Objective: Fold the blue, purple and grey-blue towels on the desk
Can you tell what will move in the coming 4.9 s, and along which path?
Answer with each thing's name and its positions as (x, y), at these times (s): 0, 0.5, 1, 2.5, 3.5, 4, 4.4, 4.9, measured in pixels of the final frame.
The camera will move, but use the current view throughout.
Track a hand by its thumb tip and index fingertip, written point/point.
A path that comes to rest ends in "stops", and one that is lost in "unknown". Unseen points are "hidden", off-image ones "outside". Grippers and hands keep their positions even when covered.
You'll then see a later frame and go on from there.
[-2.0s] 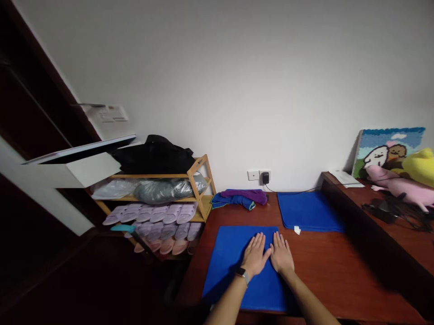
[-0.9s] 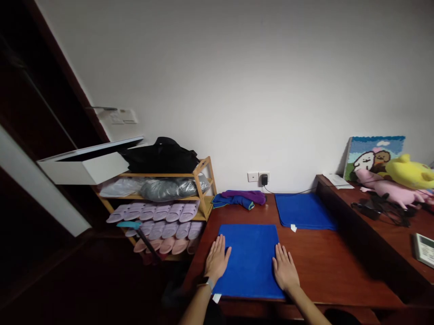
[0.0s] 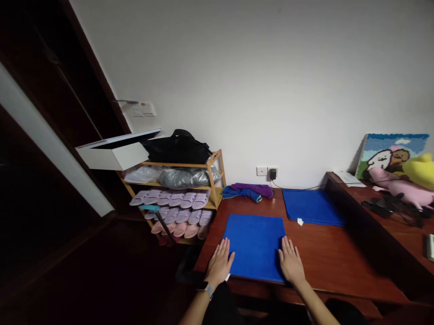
left hand: (234, 253)/(230, 238) (270, 260)/(269, 242) (237, 258)/(235, 241) (239, 244)/(234, 232) (274, 240)/(273, 227) (235, 230)/(230, 221) (235, 230)/(230, 221) (272, 229)/(270, 218)
right hand: (280, 250)/(283, 239) (279, 262)/(281, 248) (279, 261)/(282, 248) unknown

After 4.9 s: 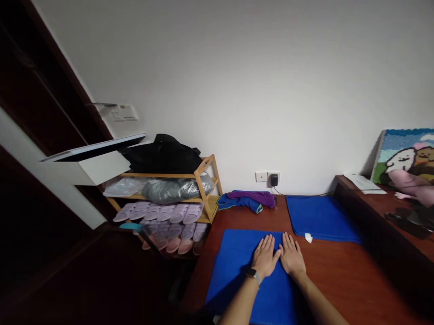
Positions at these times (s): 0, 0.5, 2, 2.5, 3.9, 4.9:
left hand: (276, 251)/(274, 236) (238, 237)/(233, 228) (273, 244)/(270, 232) (241, 236)/(235, 226) (278, 250)/(277, 236) (264, 249)/(262, 234)

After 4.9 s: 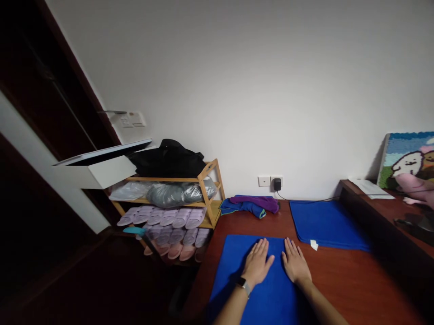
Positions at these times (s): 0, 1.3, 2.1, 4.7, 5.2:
blue towel: (254, 280) (254, 280) (254, 280) outside (355, 310)
left hand: (268, 255)/(266, 240) (240, 277)/(236, 257) (239, 276)/(235, 257) unknown
right hand: (283, 252)/(285, 240) (283, 252)/(286, 240) (285, 290)/(290, 270) outside (397, 231)/(380, 226)

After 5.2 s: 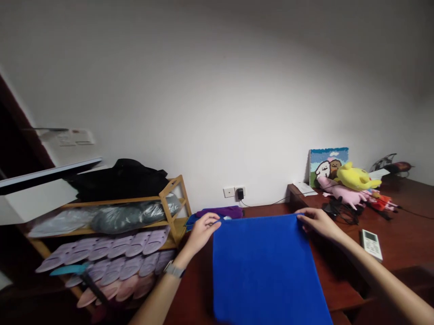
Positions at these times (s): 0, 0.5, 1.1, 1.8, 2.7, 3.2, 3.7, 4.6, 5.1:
blue towel: (264, 267) (274, 216) (275, 243) (273, 241) (264, 215) (260, 262) (263, 273) stops
blue towel: (278, 224) (278, 224) hidden hidden (263, 226) hidden hidden hidden hidden
left hand: (222, 222)/(219, 219) (247, 233)/(251, 230) (253, 276)/(259, 271) (246, 262)/(252, 262) (229, 207)/(232, 203) (228, 293)/(234, 286) unknown
right hand: (297, 215)/(294, 215) (308, 219)/(305, 218) (310, 262)/(303, 256) (313, 260)/(305, 255) (299, 210)/(293, 206) (300, 285)/(294, 280) (294, 284)/(290, 282) (287, 286)/(288, 270) (289, 288)/(291, 271)

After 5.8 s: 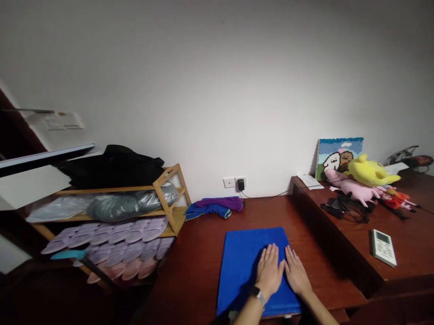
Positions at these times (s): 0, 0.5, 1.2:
left hand: (280, 263)/(277, 246) (232, 260)/(223, 251) (277, 254)/(275, 239)
right hand: (284, 261)/(286, 249) (283, 260)/(286, 248) (279, 247)/(280, 237)

